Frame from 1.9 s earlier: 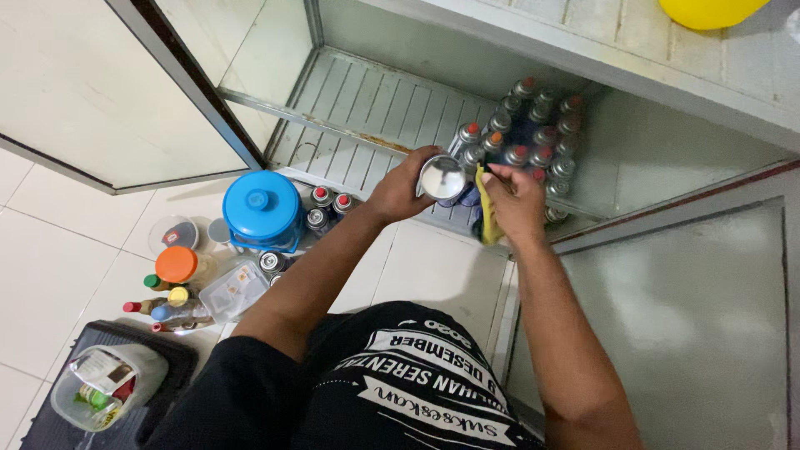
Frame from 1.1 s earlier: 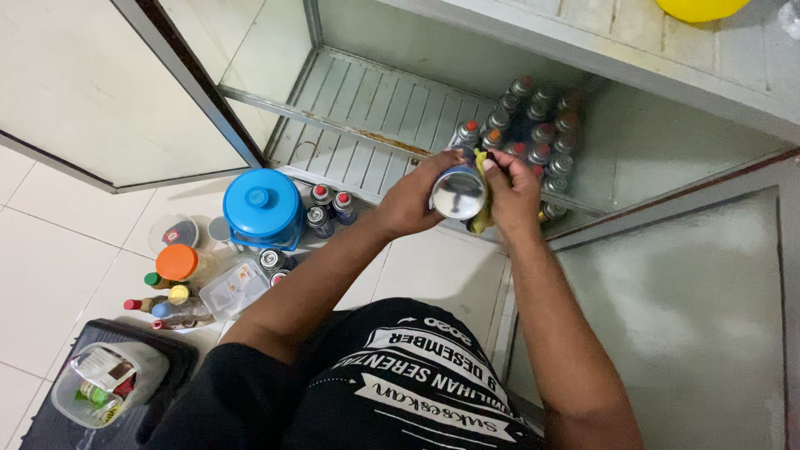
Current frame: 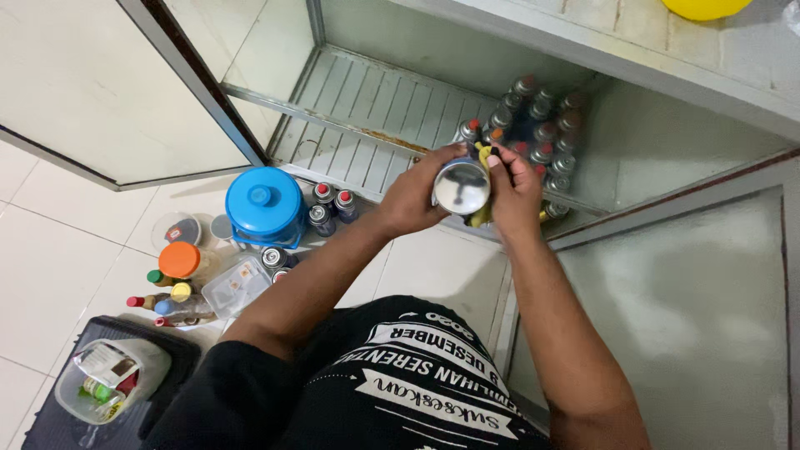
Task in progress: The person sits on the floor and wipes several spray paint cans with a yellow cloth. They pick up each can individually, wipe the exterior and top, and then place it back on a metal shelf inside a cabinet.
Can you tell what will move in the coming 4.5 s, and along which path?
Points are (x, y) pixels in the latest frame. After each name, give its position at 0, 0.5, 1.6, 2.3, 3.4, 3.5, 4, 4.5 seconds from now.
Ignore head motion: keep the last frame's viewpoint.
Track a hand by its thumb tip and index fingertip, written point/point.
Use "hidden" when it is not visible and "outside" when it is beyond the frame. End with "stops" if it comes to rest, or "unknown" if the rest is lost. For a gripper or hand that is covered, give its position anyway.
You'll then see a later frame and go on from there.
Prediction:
light blue spray can with red cap: (461, 186) (453, 177) (455, 189) (450, 174) (414, 165) (408, 168) (406, 160) (400, 157)
yellow cloth with black edging: (482, 200) (468, 210) (463, 226) (464, 226) (464, 198) (439, 194) (440, 218) (443, 212)
left hand: (456, 203)/(459, 149) (459, 204)/(446, 145) (458, 209)/(452, 156) (449, 209)/(459, 163) (406, 145)/(397, 143) (413, 142)/(405, 140) (383, 121)/(404, 129) (360, 121)/(395, 126)
right hand: (493, 158)/(487, 148) (488, 166)/(483, 152) (479, 176)/(476, 165) (484, 174)/(477, 164) (463, 188)/(466, 170) (440, 197)/(442, 176) (443, 212)/(441, 190) (434, 218)/(439, 199)

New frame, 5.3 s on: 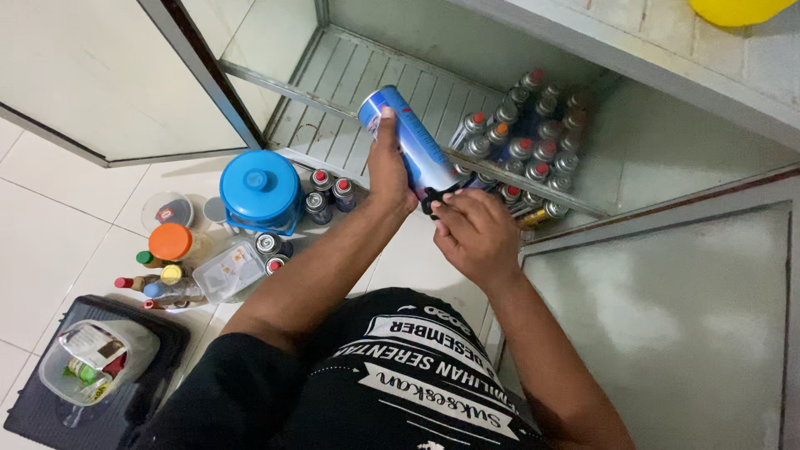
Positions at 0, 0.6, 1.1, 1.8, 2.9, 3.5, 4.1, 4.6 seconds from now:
light blue spray can with red cap: (409, 144) (408, 149) (414, 142) (405, 146) (411, 143) (414, 158) (412, 186) (410, 180)
yellow cloth with black edging: (434, 202) (454, 230) (426, 211) (449, 230) (476, 217) (462, 221) (454, 249) (475, 239)
left hand: (383, 111)/(406, 122) (378, 111)/(409, 120) (392, 106)/(408, 121) (377, 109)/(408, 115) (407, 123)/(404, 125) (421, 130)/(416, 139) (417, 159)/(417, 172) (415, 160)/(414, 166)
right hand: (445, 219)/(441, 203) (468, 200)/(468, 188) (434, 223)/(430, 212) (464, 212)/(467, 195) (489, 187)/(493, 180) (457, 217)/(459, 198) (448, 248)/(448, 228) (477, 229)/(482, 213)

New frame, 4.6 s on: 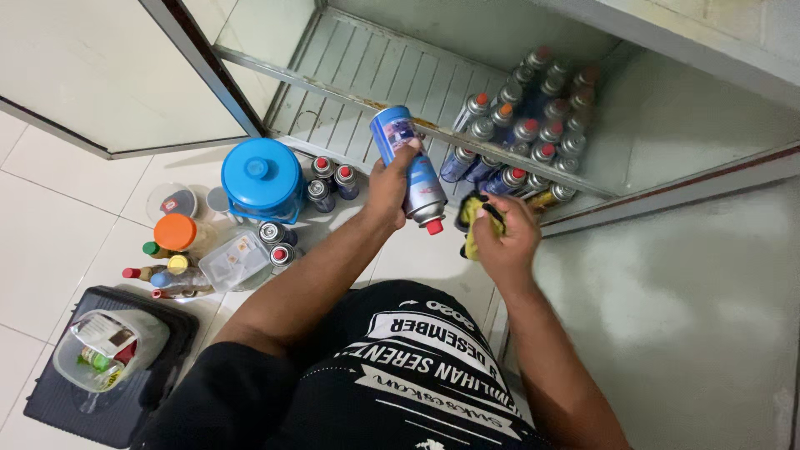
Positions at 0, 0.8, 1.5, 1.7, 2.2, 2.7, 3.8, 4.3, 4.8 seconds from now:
light blue spray can with red cap: (410, 165) (414, 163) (408, 156) (408, 160) (407, 154) (406, 181) (419, 252) (435, 255) (429, 187)
yellow cloth with black edging: (478, 225) (443, 222) (430, 222) (443, 219) (448, 225) (454, 238) (432, 254) (440, 265) (436, 219)
left hand: (414, 144)/(413, 150) (420, 143)/(421, 148) (428, 142)/(423, 143) (420, 140)/(420, 142) (420, 135)/(414, 139) (412, 160)/(413, 167) (406, 243)/(415, 229) (414, 239)/(422, 234) (412, 184)/(419, 183)
right hand: (480, 214)/(485, 198) (450, 228)/(445, 211) (438, 232)/(431, 215) (453, 224)/(447, 205) (450, 222)/(446, 204) (450, 231)/(450, 212) (435, 263)/(445, 239) (444, 259)/(454, 239) (435, 217)/(445, 191)

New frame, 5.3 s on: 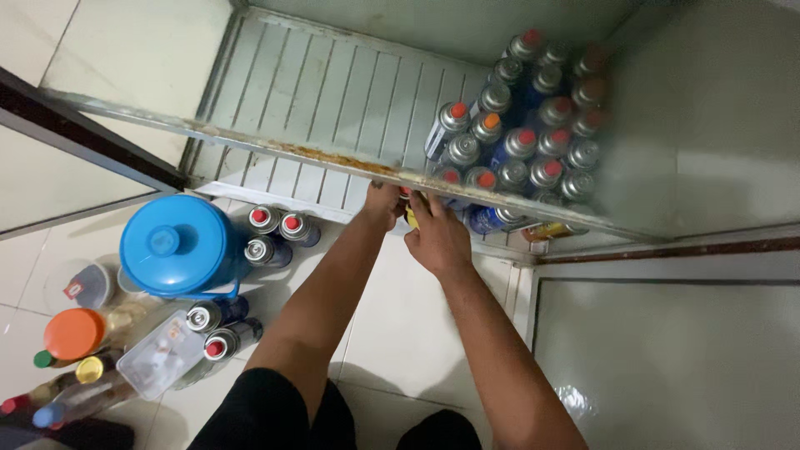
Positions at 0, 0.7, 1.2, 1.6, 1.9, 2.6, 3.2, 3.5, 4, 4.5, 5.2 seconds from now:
light blue spray can with red cap: (404, 196) (420, 156) (421, 147) (428, 171) stops
yellow cloth with black edging: (411, 217) (421, 207) (424, 197) (418, 224) (404, 279) (370, 343) (375, 353) (379, 349) (430, 350) (415, 374) (423, 391)
navy and white spray can with red cap: (234, 339) (234, 339) (234, 339) (234, 339) (234, 339) (234, 339) (235, 333) (237, 334) (377, 358) outside outside
left hand: (400, 170)/(406, 173) (411, 133)/(419, 147) (415, 135)/(423, 144) (384, 172)/(391, 182) (367, 252)/(358, 246) (287, 323)/(283, 313) (263, 317)/(257, 308) (266, 319)/(262, 309) (356, 339)/(349, 329) (379, 413)/(387, 372) (368, 448)/(393, 417)
right hand: (416, 233)/(414, 189) (423, 223)/(426, 183) (424, 207)/(436, 157) (419, 245)/(428, 203) (407, 299)/(413, 258) (373, 361)/(375, 323) (378, 372)/(379, 333) (381, 368)/(383, 330) (431, 338)/(442, 325) (405, 386)/(422, 357) (405, 405)/(431, 367)

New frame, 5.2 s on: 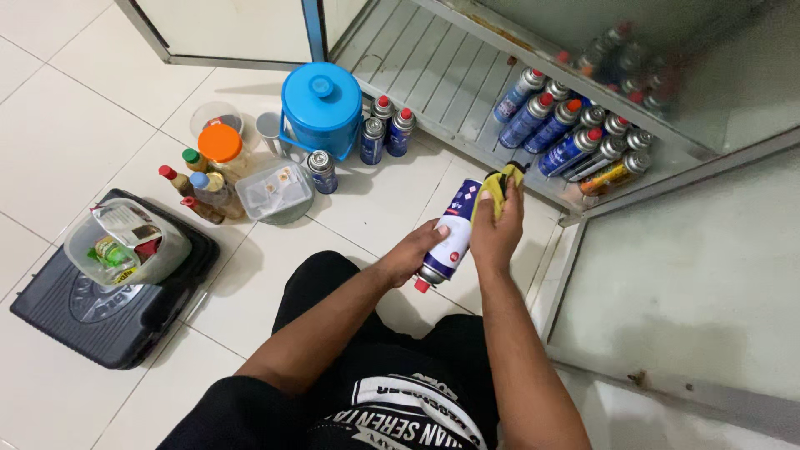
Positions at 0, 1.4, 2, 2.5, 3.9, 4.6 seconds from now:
yellow cloth with black edging: (501, 188) (516, 218) (468, 240) (450, 255) (470, 262) (481, 251)
navy and white spray can with red cap: (451, 234) (469, 247) (484, 214) (463, 213) (458, 246) (464, 250)
left hand: (446, 228)/(458, 229) (438, 231)/(472, 231) (453, 190)/(480, 187) (431, 191)/(457, 200) (441, 226)/(452, 192) (448, 222)/(467, 194)
right hand: (487, 193)/(511, 173) (517, 223)/(505, 202) (459, 253)/(487, 219) (436, 274)/(467, 239) (476, 265)/(487, 229) (490, 251)/(501, 214)

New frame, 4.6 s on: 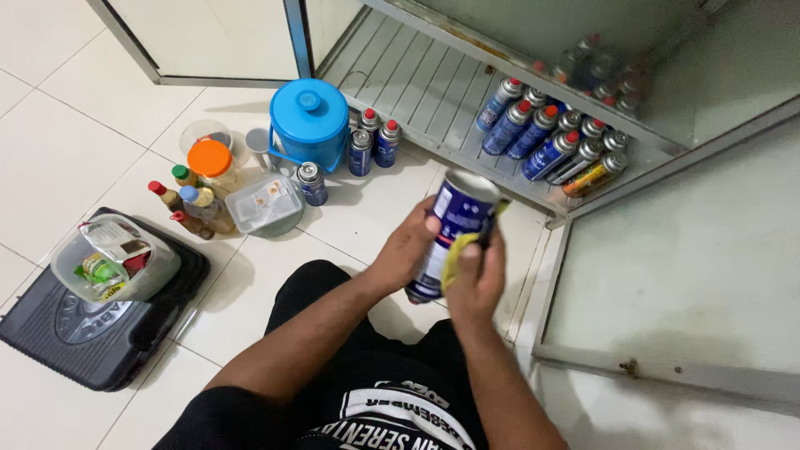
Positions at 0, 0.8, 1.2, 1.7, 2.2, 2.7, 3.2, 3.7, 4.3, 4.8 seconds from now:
yellow cloth with black edging: (465, 247) (492, 216) (439, 246) (439, 243) (477, 222) (474, 234) (438, 266) (470, 239) (471, 228) (452, 270)
navy and white spray can with red cap: (450, 236) (443, 267) (425, 239) (421, 235) (436, 257) (439, 246) (429, 228) (438, 255) (435, 270) (441, 243)
left hand: (434, 220)/(451, 198) (450, 246)/(457, 221) (410, 192)/(435, 198) (421, 194)/(431, 195) (434, 234)/(441, 209) (435, 232)/(441, 202) (414, 218)/(426, 186) (433, 239)/(438, 211) (435, 259)/(436, 229) (431, 248)/(433, 206)
right hand: (474, 245)/(482, 213) (488, 226)/(512, 195) (427, 264)/(458, 228) (425, 266)/(452, 232) (469, 237)/(499, 205) (469, 244)/(486, 207) (447, 266)/(459, 231) (474, 250)/(477, 217) (479, 244)/(491, 214) (465, 265)/(463, 235)

